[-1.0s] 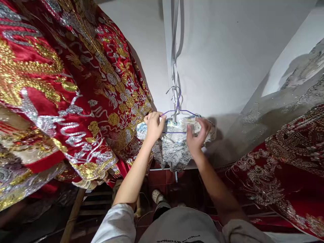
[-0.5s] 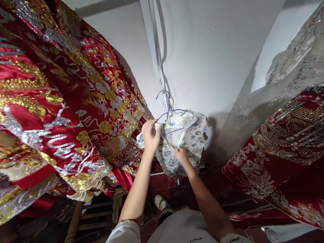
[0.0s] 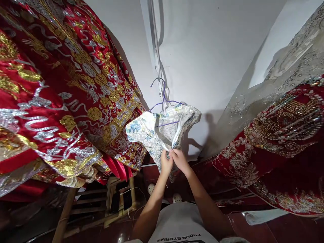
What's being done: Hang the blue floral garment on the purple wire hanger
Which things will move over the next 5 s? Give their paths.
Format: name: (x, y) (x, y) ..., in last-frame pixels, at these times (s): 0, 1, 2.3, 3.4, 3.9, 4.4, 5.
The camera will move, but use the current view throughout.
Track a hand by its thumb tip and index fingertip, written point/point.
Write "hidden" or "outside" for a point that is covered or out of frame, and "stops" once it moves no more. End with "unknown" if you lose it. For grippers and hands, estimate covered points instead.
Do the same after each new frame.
blue floral garment: (163, 135) (166, 136) (176, 169) (160, 146) (176, 141) (177, 142) (157, 179)
purple wire hanger: (165, 109) (165, 109) (165, 109) (168, 111) (163, 110) (168, 104) (158, 128)
left hand: (172, 153)/(171, 151) (164, 116)/(166, 116) (171, 145)/(173, 147) (145, 121)/(148, 118) (147, 112)/(149, 110) (165, 96)/(167, 101) (169, 108)/(164, 129)
right hand: (170, 150)/(170, 157) (165, 117)/(163, 124) unknown

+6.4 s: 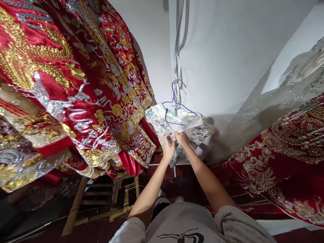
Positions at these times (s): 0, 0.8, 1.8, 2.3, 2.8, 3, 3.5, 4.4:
blue floral garment: (178, 130) (175, 134) (181, 140) (173, 134) (174, 140) (181, 147) (186, 166) (172, 145)
left hand: (173, 142)/(171, 136) (181, 152)/(182, 155) (174, 130)/(173, 123) (171, 118)/(170, 120) unknown
right hand: (175, 132)/(174, 138) (182, 146)/(184, 155) (177, 116)/(177, 124) (173, 124)/(173, 131) (178, 146)/(179, 153) (181, 144)/(181, 150) (188, 144)/(186, 142) (193, 128)/(190, 124)

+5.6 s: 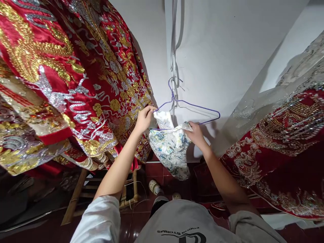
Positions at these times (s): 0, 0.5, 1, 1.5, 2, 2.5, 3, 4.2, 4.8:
blue floral garment: (170, 145) (176, 136) (181, 132) (175, 135) (179, 135) (178, 141) (161, 156) (178, 127) (171, 127)
purple wire hanger: (177, 111) (176, 105) (171, 103) (172, 102) (170, 98) (166, 101) (172, 124) (174, 102) (176, 103)
left hand: (153, 112)/(158, 112) (155, 112)/(158, 113) (151, 105)/(153, 109) (167, 100)/(168, 101) (164, 92)/(166, 98) (164, 88)/(164, 98) (178, 104)/(176, 116) (154, 117)/(155, 113) (175, 148)/(176, 150)
right hand: (183, 129)/(187, 130) (203, 119)/(211, 104) unknown

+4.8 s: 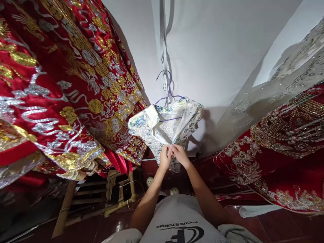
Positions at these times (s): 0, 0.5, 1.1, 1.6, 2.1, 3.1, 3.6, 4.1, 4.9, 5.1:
blue floral garment: (166, 127) (168, 136) (172, 125) (174, 133) (174, 160) (167, 138) (180, 138) (189, 150) (161, 146) (170, 140)
purple wire hanger: (168, 105) (168, 105) (168, 105) (168, 105) (168, 105) (174, 108) (172, 106) (185, 105) (156, 101) (160, 98)
left hand: (171, 149)/(171, 151) (169, 147)/(168, 148) (144, 109)/(146, 111) (150, 134)/(151, 138) (172, 139)/(173, 139) (144, 113)/(152, 107) (161, 101)/(165, 99) (189, 86)/(184, 101) (147, 95)/(150, 89) (147, 99)/(150, 98)
right hand: (171, 144)/(171, 152) (169, 110)/(169, 119) (172, 129)/(172, 136) (174, 141)/(175, 148) (171, 149)/(171, 149) (187, 124)/(187, 114) (190, 119)/(188, 118) (189, 129)/(187, 132) (155, 87)/(171, 97) (157, 82)/(174, 93)

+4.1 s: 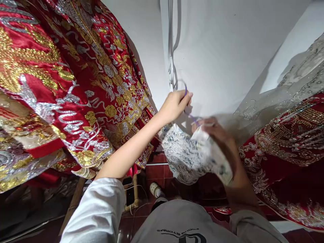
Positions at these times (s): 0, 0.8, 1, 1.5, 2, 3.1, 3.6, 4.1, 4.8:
blue floral garment: (191, 153) (166, 149) (174, 144) (184, 137) (175, 131) (172, 136) (170, 143) (166, 142) (176, 152)
purple wire hanger: (187, 111) (162, 107) (165, 105) (174, 110) (168, 110) stops
left hand: (191, 94)/(187, 107) (154, 102)/(157, 97) (154, 105)/(156, 104) (160, 109)/(160, 105) (160, 127)/(157, 124) (172, 154)/(172, 156) (171, 157)/(168, 160) (166, 116)/(167, 116) (160, 142)/(162, 145)
right hand: (191, 133)/(190, 136) (161, 95)/(176, 104) (163, 91)/(178, 99) (174, 98)/(179, 105) (172, 133)/(172, 141) (173, 149)/(176, 159) (169, 108)/(173, 118) (169, 120)/(170, 130) (171, 147)/(174, 153)

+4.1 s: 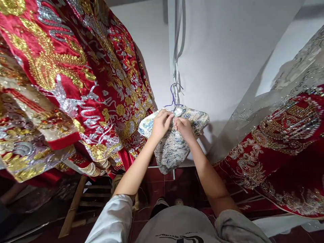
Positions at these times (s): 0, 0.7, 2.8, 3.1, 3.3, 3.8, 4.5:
blue floral garment: (172, 138) (180, 148) (184, 144) (184, 136) (179, 134) (180, 158) (182, 146)
purple wire hanger: (174, 105) (174, 105) (177, 105) (173, 96) (172, 95) (177, 124) (186, 104)
left hand: (172, 113)/(173, 114) (165, 139)/(166, 142) (174, 95)/(175, 95) (168, 85)/(169, 88) (167, 83)/(166, 86) (179, 110)/(173, 115) (163, 103)/(165, 101)
right hand: (175, 118)/(175, 127) (175, 144)/(178, 150) (191, 112)/(188, 117) (192, 102)/(187, 109) (190, 98)/(184, 108) (179, 120)/(173, 114) (192, 97)/(193, 101)

